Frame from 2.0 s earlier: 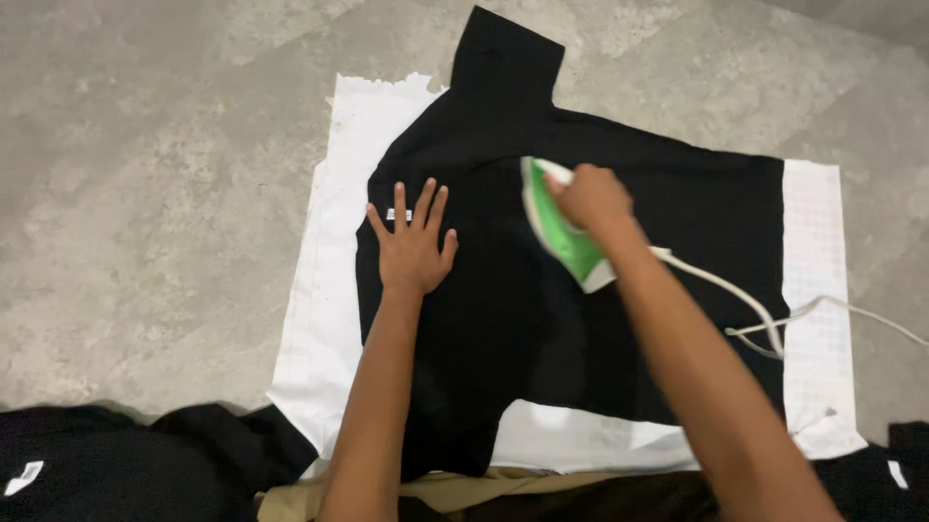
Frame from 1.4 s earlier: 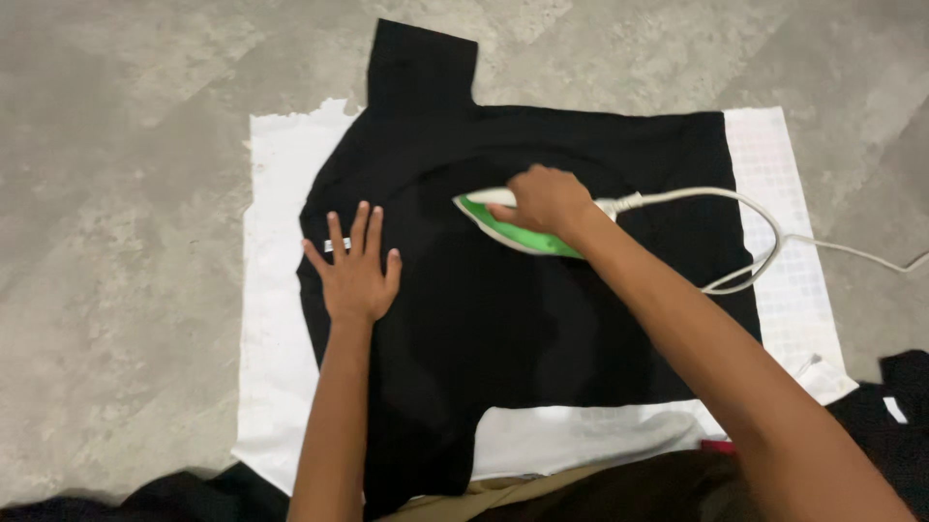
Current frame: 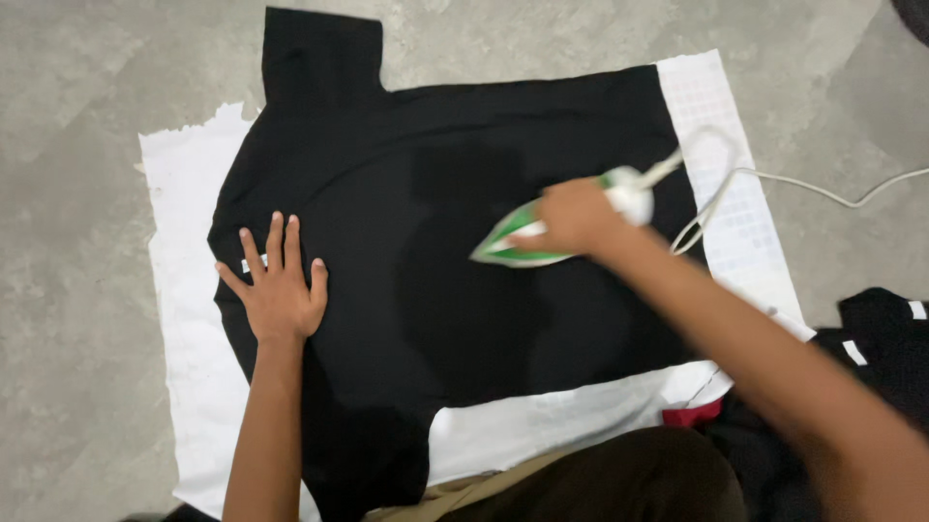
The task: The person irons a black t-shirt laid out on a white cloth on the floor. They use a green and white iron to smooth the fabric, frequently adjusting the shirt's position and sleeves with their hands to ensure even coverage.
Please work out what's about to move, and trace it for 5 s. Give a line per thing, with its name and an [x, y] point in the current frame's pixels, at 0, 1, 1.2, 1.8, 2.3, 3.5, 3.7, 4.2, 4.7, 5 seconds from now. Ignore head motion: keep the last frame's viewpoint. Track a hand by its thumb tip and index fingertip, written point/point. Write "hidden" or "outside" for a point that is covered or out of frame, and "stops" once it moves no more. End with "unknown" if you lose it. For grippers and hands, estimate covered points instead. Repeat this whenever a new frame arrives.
green and white iron: [559, 226] [499, 317] [580, 310] [423, 262] [389, 207] [412, 205] [532, 168] [512, 225] [650, 239] [520, 272]
left hand: [319, 264]/[294, 220] [320, 264]/[297, 220] [320, 264]/[297, 220] [318, 264]/[281, 218] [318, 265]/[276, 222] [323, 264]/[275, 225] [323, 263]/[274, 225] [327, 270]/[280, 228] [315, 274]/[263, 233] [289, 312]/[271, 275]
right hand: [514, 244]/[556, 229] [454, 367]/[490, 341] [534, 355]/[574, 332] [378, 263]/[416, 239] [331, 192]/[377, 177] [348, 211]/[383, 195] [472, 166]/[511, 155] [467, 247]/[500, 231] [614, 231]/[662, 230] [484, 272]/[512, 246]

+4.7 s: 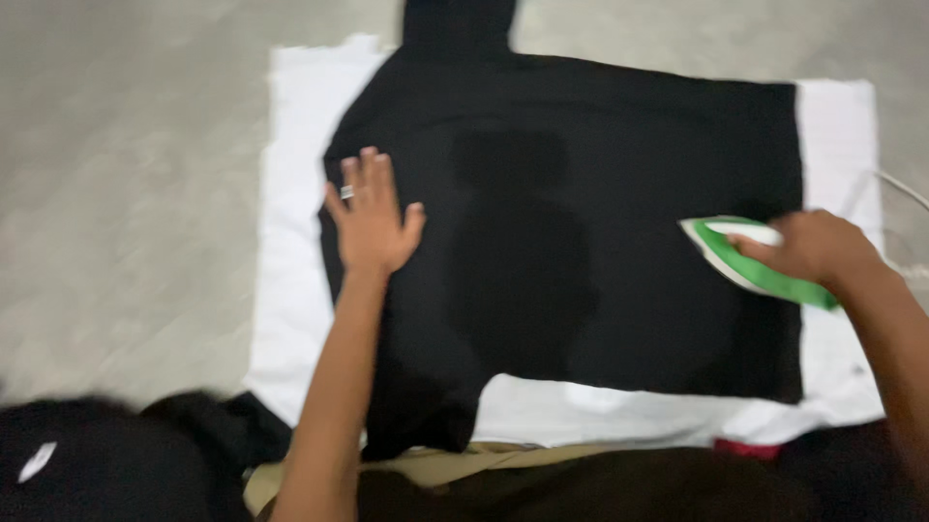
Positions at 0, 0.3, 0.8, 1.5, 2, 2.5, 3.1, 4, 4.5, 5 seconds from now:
green and white iron: [762, 260] [619, 258] [422, 170] [418, 164] [408, 159] [404, 157] [438, 238] [387, 246] [383, 232] [395, 224]
left hand: [418, 208]/[384, 156] [388, 236]/[381, 197] [369, 263]/[362, 216] [347, 199]/[347, 159] [347, 200]/[339, 177] [344, 203]/[332, 183] [333, 219]/[348, 202] [345, 293]/[345, 280] [332, 297]/[329, 252] [333, 296]/[328, 253]
right hand: [728, 242]/[775, 255] [585, 248]/[614, 232] [379, 157]/[407, 136] [375, 142]/[406, 129] [363, 145]/[391, 129] [358, 148]/[388, 130] [394, 218]/[437, 208] [343, 239]/[384, 222] [337, 215]/[377, 200] [350, 197]/[391, 186]

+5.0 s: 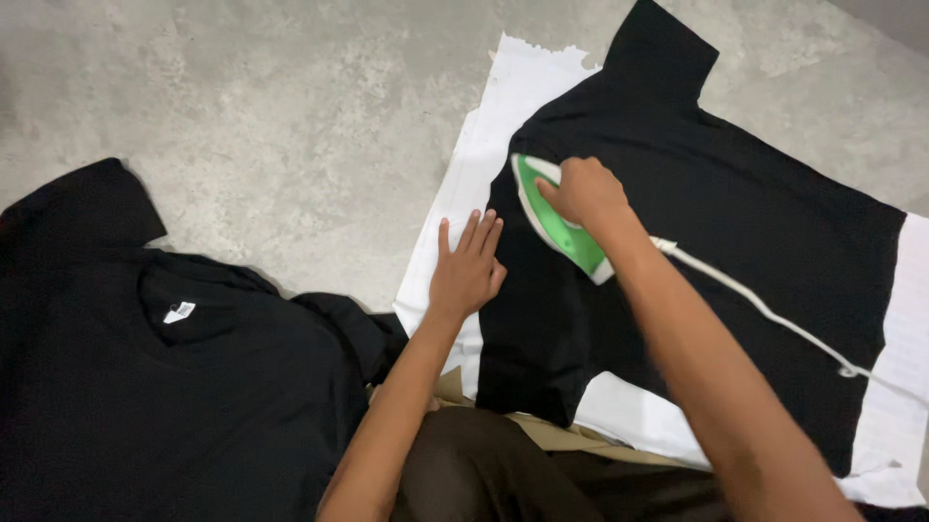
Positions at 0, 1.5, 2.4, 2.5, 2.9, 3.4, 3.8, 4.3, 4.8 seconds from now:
green and white iron: [565, 213] [569, 208] [610, 196] [608, 191] [586, 156] [611, 216] [610, 270] [827, 381] [599, 294]
left hand: [495, 259]/[500, 220] [494, 260]/[501, 220] [495, 259]/[500, 219] [495, 259]/[500, 218] [499, 258]/[501, 217] [496, 262]/[502, 221] [497, 267]/[508, 224] [498, 266]/[506, 228] [528, 321]/[521, 212]
right hand: [539, 178]/[568, 181] [534, 187]/[557, 180] [586, 164]/[612, 171] [582, 155]/[608, 163] [555, 132]/[587, 134] [582, 187]/[610, 191] [574, 264]/[594, 258] [803, 377]/[817, 372] [554, 291]/[567, 289]

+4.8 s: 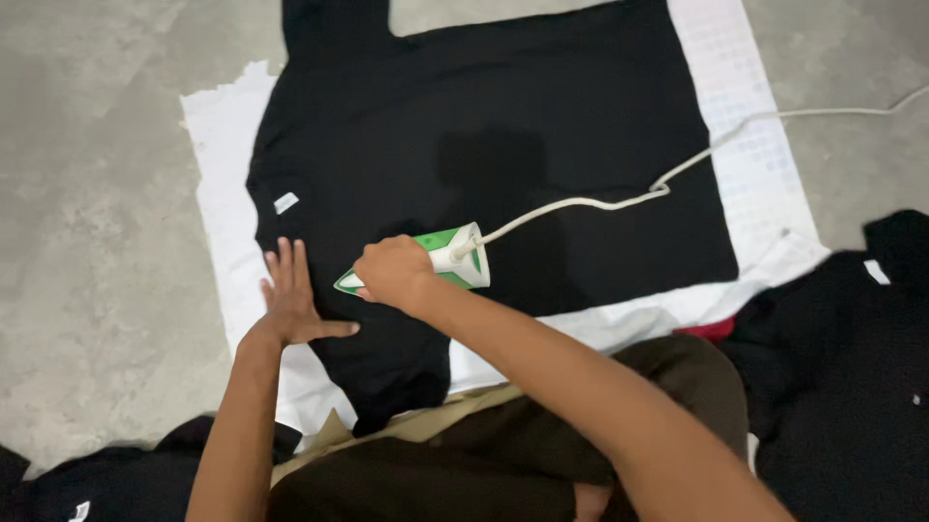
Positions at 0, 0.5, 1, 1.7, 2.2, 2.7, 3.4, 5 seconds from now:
green and white iron: [417, 265] [663, 258] [465, 189] [430, 189] [557, 104] [379, 138] [538, 121] [797, 180]
left hand: [361, 332]/[299, 242] [369, 347]/[302, 248] [369, 346]/[303, 246] [368, 350]/[299, 247] [363, 346]/[298, 248] [364, 344]/[298, 246] [362, 345]/[296, 247] [349, 340]/[284, 241]
right hand: [368, 291]/[385, 279] [630, 272]/[660, 256] [430, 175]/[445, 180] [379, 208]/[390, 189] [535, 113]/[568, 86] [325, 130]/[369, 113] [497, 116]/[547, 108] [785, 142]/[823, 172]

